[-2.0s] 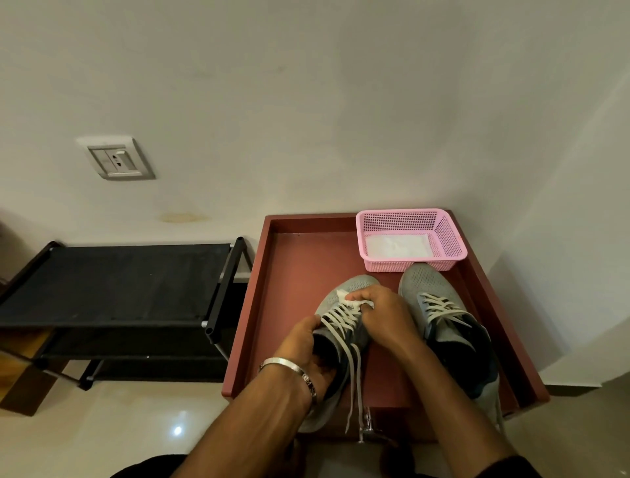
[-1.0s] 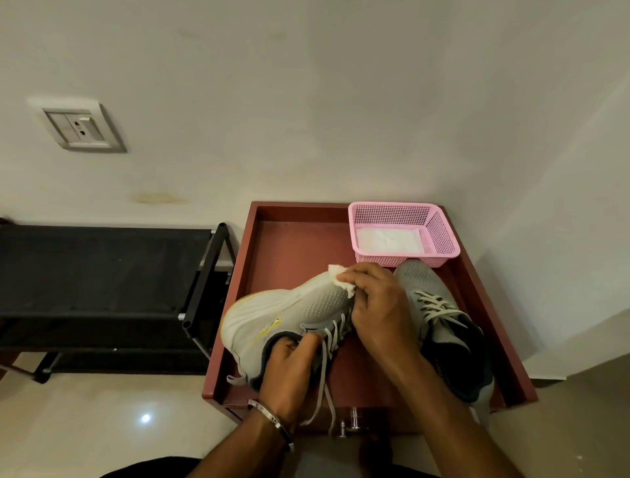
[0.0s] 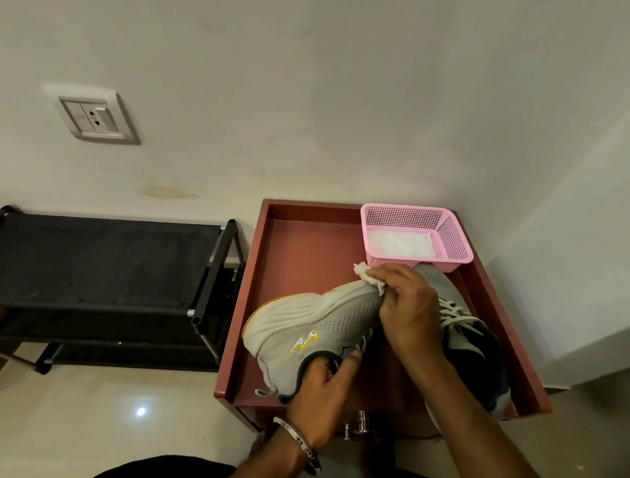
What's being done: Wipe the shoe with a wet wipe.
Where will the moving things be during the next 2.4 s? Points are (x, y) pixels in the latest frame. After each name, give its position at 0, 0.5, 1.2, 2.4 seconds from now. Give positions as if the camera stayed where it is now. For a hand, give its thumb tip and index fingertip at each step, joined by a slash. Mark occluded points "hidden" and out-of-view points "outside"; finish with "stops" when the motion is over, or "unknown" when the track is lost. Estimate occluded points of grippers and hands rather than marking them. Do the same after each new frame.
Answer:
white wet wipe: (370, 276) (375, 278) (369, 281) (334, 307)
left hand: (356, 345)/(349, 365) (363, 351)/(361, 346) (357, 349)/(359, 354) (361, 346)/(356, 356)
right hand: (390, 291)/(368, 271) (398, 291)/(379, 271) (370, 282)/(372, 274) (368, 304)/(342, 298)

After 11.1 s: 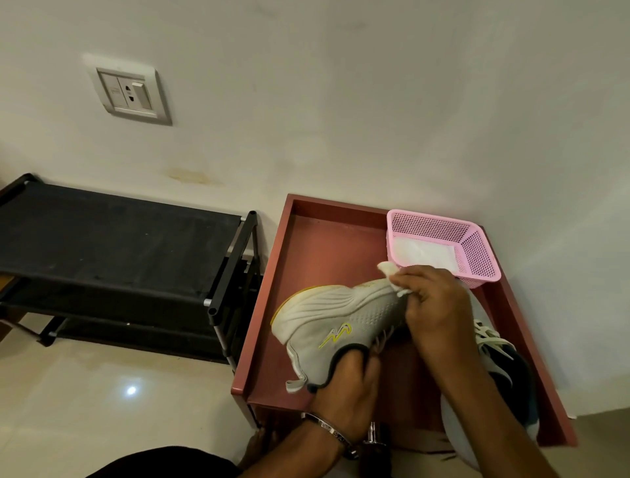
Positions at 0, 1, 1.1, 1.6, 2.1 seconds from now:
white wet wipe: (394, 276) (408, 271) (405, 272) (397, 265) (395, 272)
left hand: (370, 345)/(376, 324) (372, 341)/(374, 340) (373, 341)/(374, 341) (373, 341)/(374, 351) (374, 341)/(374, 357)
right hand: (414, 287)/(392, 274) (407, 264)/(408, 252) (403, 267)/(404, 252) (396, 272)/(393, 250) (394, 278)/(390, 263)

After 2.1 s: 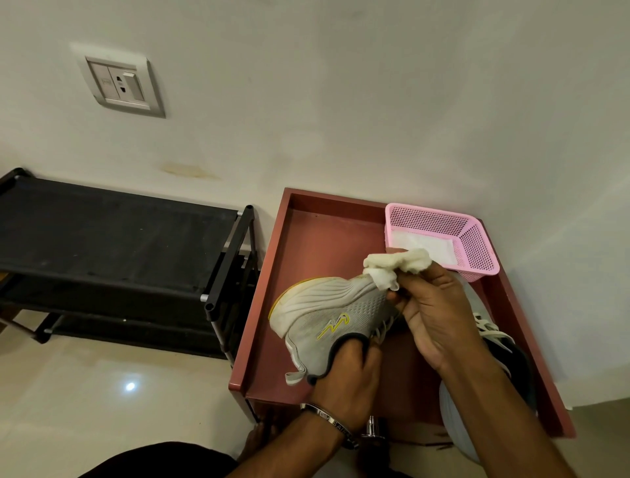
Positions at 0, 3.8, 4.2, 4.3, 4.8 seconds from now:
white wet wipe: (395, 266) hidden (414, 276) (414, 277) (408, 278)

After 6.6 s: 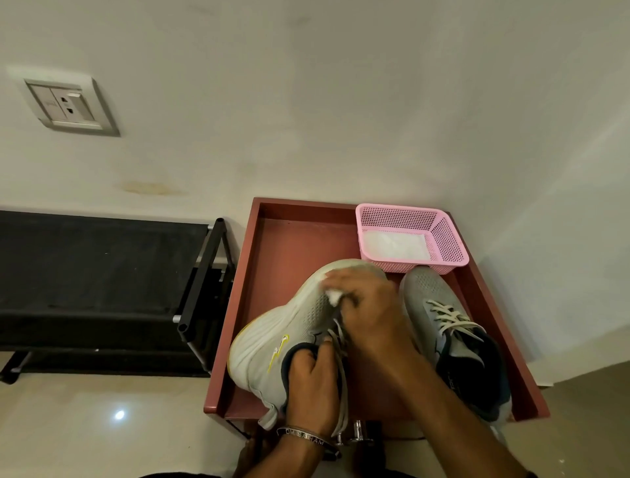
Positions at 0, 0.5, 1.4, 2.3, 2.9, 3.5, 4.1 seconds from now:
grey sneaker: (303, 323) (300, 324) (297, 324) (311, 315) (322, 312) stops
white wet wipe: (335, 296) (319, 314) (320, 317) (352, 301) (349, 304) (369, 286) (367, 290)
left hand: (326, 340)/(326, 363) (327, 332)/(328, 356) (322, 321)/(330, 337) (308, 309)/(346, 298) (308, 302)/(351, 295) (314, 304)/(346, 297) (299, 305)/(334, 294)
right hand: (342, 299)/(317, 288) (341, 313)/(308, 299) (340, 315)/(318, 305) (363, 307)/(344, 297) (355, 308)/(341, 300) (386, 299)/(362, 279) (376, 296)/(360, 284)

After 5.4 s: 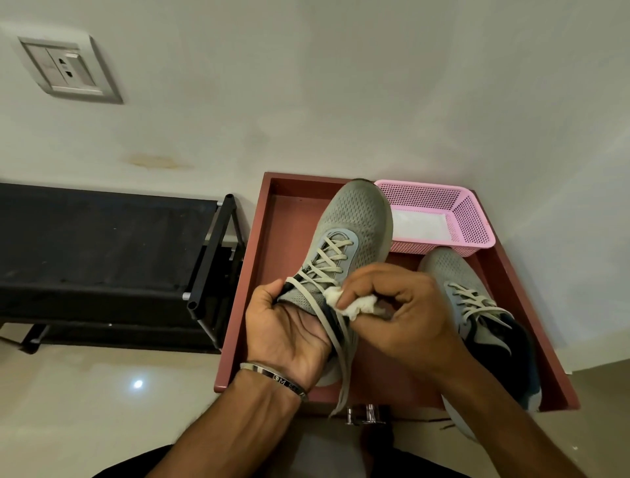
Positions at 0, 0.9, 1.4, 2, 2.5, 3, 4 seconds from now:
grey sneaker: (330, 271) (326, 274) (327, 275) (330, 289) (332, 322) (321, 332) (321, 332)
white wet wipe: (351, 303) (349, 293) (359, 285) (366, 270) (363, 268) (353, 270) (339, 257)
left hand: (289, 279)/(334, 267) (289, 275)/(332, 262) (296, 274)/(334, 258) (337, 275)/(366, 265) (344, 309)/(345, 295) (348, 276)/(336, 243) (328, 250)/(328, 242)
right hand: (351, 307)/(344, 298) (349, 301)/(340, 294) (357, 290)/(351, 286) (350, 274)/(349, 267) (349, 272)/(348, 258) (345, 283)/(356, 234) (351, 262)/(351, 247)

